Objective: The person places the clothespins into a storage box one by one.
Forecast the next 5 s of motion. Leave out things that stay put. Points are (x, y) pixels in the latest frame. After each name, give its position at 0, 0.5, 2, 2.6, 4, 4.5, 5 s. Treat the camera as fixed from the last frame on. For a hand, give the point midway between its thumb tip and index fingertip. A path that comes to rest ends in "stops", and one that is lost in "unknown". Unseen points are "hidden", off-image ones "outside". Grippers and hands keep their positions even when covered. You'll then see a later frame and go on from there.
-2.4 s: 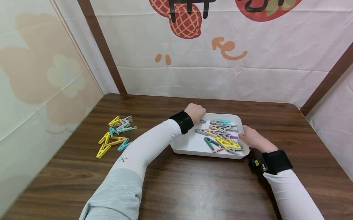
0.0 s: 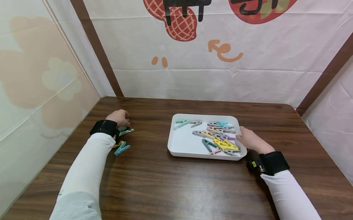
gray clothespin: (127, 120) (128, 120) hidden hidden (186, 128) stops
left hand: (122, 120) (124, 120) (187, 125) (185, 124) (123, 120) (106, 121) (108, 123)

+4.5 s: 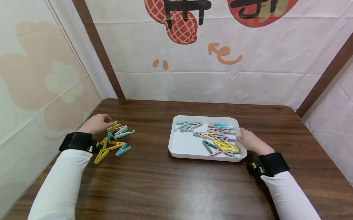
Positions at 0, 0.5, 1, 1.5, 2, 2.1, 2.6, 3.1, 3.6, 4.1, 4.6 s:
yellow clothespin: (114, 126) (114, 126) (116, 124) (117, 117) (138, 110) (144, 108) (175, 116) (199, 125) (207, 127) (206, 130) (205, 130)
left hand: (107, 123) (109, 125) (109, 126) (111, 121) (133, 110) (139, 109) (170, 118) (190, 126) (198, 126) stops

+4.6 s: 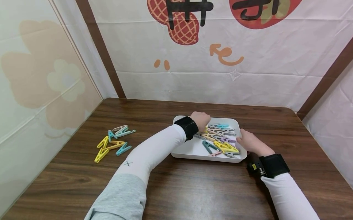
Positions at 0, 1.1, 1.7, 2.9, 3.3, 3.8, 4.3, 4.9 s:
pale pink clothespin: (120, 128) (120, 128) (120, 128) (121, 128) (122, 124) (148, 113) (179, 124) (188, 132)
left hand: (197, 126) (141, 111) (116, 123) (112, 130) (113, 126) (139, 116) (170, 125) (177, 133)

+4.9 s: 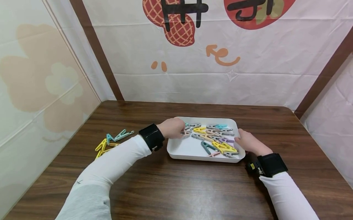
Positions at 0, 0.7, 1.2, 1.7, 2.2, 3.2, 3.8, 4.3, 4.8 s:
mint green clothespin: (123, 134) (123, 134) (123, 134) (123, 134) (123, 134) (128, 133) (139, 126) (165, 124) (184, 138)
left hand: (175, 134) (179, 133) (175, 133) (149, 121) (124, 126) (119, 134) (132, 127) (159, 125) (177, 137)

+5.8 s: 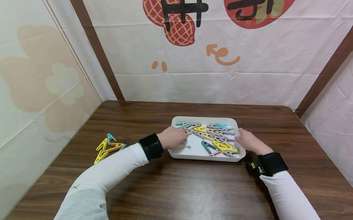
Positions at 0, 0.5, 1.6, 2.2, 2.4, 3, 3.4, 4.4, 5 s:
turquoise clothespin: (110, 137) (110, 137) (110, 137) (110, 137) (110, 137) (112, 136) (115, 134) stops
left hand: (180, 141) (178, 141) (142, 128) (106, 134) (103, 137) (106, 138) (108, 138) (108, 137) (106, 140)

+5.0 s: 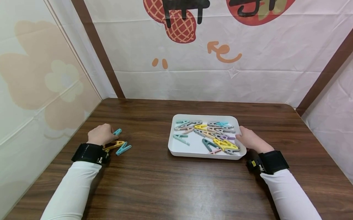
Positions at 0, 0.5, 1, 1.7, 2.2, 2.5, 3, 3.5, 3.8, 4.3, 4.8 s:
turquoise clothespin: (117, 132) (128, 123) (176, 121) (198, 135) (199, 136) (199, 136) (196, 135) stops
left hand: (107, 138) (120, 126) (167, 123) (189, 132) (189, 133) (189, 131) (181, 126) (139, 123) (117, 127) (93, 140) (94, 146)

